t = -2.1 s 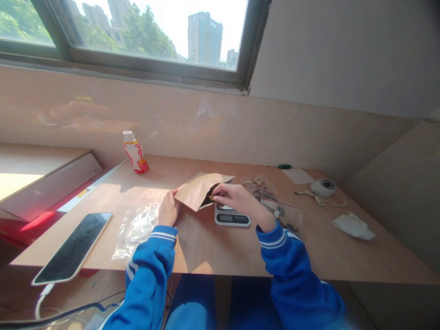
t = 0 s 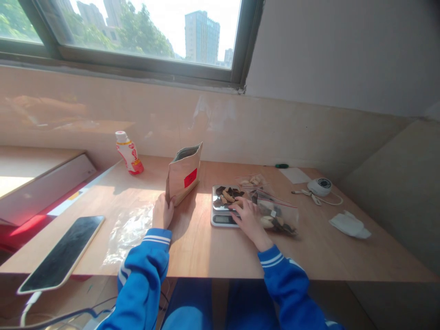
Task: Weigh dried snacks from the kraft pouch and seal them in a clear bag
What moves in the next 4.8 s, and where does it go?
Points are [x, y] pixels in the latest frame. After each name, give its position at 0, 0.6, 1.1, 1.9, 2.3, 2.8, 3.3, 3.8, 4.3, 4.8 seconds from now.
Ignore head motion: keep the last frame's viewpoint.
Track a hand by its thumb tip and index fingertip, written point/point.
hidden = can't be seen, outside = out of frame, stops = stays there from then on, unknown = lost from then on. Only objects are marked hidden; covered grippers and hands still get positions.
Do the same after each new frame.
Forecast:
kraft paper pouch with red label: [184, 175] [187, 177] [194, 181] stops
right hand: [233, 212]/[230, 208] [240, 191]/[238, 191] [210, 174]/[207, 174] [215, 173]/[210, 174] [226, 175]/[219, 170] [219, 206]/[217, 203] [225, 191]/[224, 189] [227, 173]/[225, 172] [208, 164]/[206, 168] [231, 165]/[228, 167]

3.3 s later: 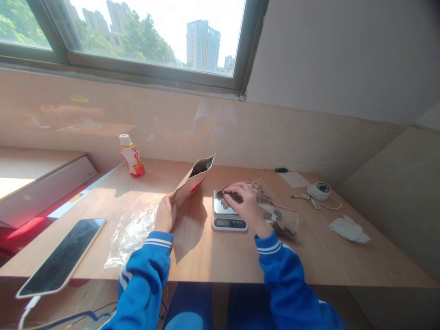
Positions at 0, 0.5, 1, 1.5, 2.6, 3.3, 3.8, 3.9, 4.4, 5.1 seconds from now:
small tan dried slice: hidden hidden hidden [229, 171] [221, 207] stops
right hand: [227, 195]/[226, 193] [230, 177]/[228, 175] [211, 167]/[209, 171] [233, 169]/[230, 171] [224, 201]/[223, 200] [230, 194]/[229, 196] [238, 190]/[236, 187] [237, 187]/[236, 182] [204, 169]/[206, 170] [199, 166]/[198, 167]

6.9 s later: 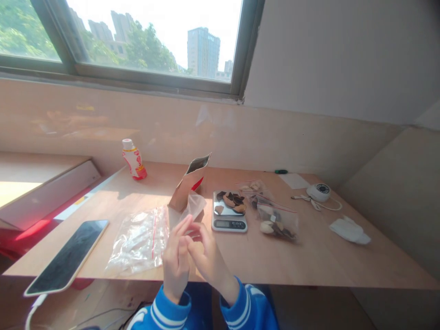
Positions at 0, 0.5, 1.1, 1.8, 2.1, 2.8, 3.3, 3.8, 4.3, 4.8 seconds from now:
clear zip bag with red seal: [192, 214] [207, 230] [208, 206] [202, 206] [202, 206] [198, 209] stops
small tan dried slice: [219, 209] [219, 209] [219, 209] [219, 209] [219, 209] [219, 209] [219, 209] [222, 208] [204, 203] hidden
long tan dried slice: [229, 202] [229, 202] [229, 202] [229, 203] [230, 204] [199, 215] [201, 218] [201, 220] hidden hidden
left hand: [182, 238]/[189, 218] [204, 239]/[203, 218] [200, 213]/[201, 201] [195, 215]/[197, 206] [194, 214]/[197, 204] [186, 211]/[189, 205] [187, 210]/[190, 204] stops
right hand: [187, 238]/[184, 226] [209, 227]/[209, 229] [235, 211]/[232, 207] [238, 211]/[237, 205] [229, 210]/[229, 203] [221, 201]/[220, 198] [225, 209]/[221, 206] [225, 208]/[222, 207] [203, 205]/[198, 195] [221, 198]/[218, 190]

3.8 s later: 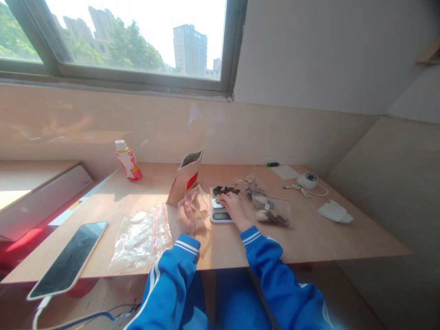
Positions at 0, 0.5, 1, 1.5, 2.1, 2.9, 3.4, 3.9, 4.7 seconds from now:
clear zip bag with red seal: [197, 206] [197, 208] [197, 207] [198, 206] [196, 208] [196, 206] [197, 207] [203, 218] [218, 215]
small tan dried slice: [219, 201] [203, 194] hidden hidden hidden hidden hidden hidden hidden
bunch of dark dried snack pieces: [220, 190] [220, 190] [218, 191] [218, 192] [203, 194] [201, 205] [201, 207] hidden hidden
right hand: [222, 201]/[220, 201] [201, 199]/[196, 189] [218, 192]/[215, 185] [221, 191]/[217, 193] [195, 196]/[194, 189] [234, 193]/[229, 189] [209, 193]/[203, 187] [210, 199]/[205, 197] [233, 203]/[230, 203]

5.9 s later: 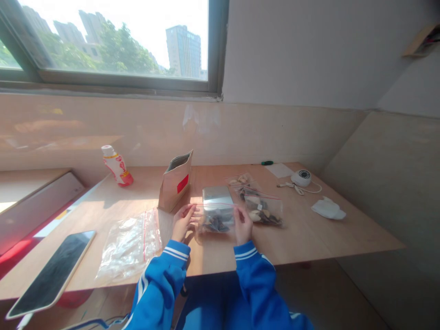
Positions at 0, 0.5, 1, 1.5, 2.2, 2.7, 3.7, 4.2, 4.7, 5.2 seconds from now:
left hand: [197, 206]/[196, 206] [197, 207]/[197, 208] [197, 208]/[196, 210] [202, 211]/[201, 211] [201, 211]/[200, 212] [203, 212]/[203, 213] [206, 215]/[205, 216] stops
right hand: [236, 208]/[233, 208] [236, 208]/[234, 209] [237, 208]/[236, 208] [233, 210]/[234, 208] [233, 210]/[232, 211] [227, 213]/[226, 213] [225, 214]/[224, 212] [221, 216]/[221, 214] [222, 217]/[223, 219] [220, 220]/[217, 215]

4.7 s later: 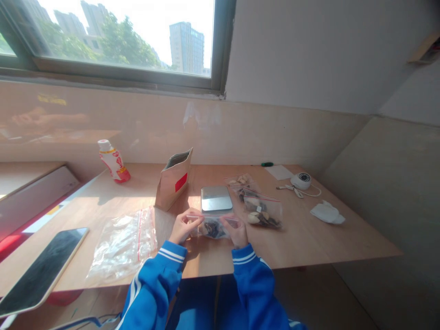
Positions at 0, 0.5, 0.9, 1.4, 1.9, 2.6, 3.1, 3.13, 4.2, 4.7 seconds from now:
clear zip bag with red seal: [211, 226] [211, 227] [210, 227] [211, 228] [211, 229] [210, 230] [209, 229] [209, 229] [225, 228] [270, 224]
left hand: [204, 218]/[202, 219] [204, 220]/[204, 218] [203, 219]/[201, 220] [203, 219]/[203, 220] [206, 221]/[204, 222] [209, 224]/[207, 225] [208, 221]/[207, 222] [209, 221]/[207, 222] [195, 210]/[201, 217] [168, 205]/[158, 200]
right hand: [220, 218]/[221, 220] [217, 221]/[215, 216] [217, 219]/[216, 220] [216, 220]/[216, 220] [217, 221]/[216, 222] [213, 225]/[211, 223] [212, 221]/[210, 221] [212, 221]/[210, 221] [254, 208]/[234, 217] [287, 209]/[293, 207]

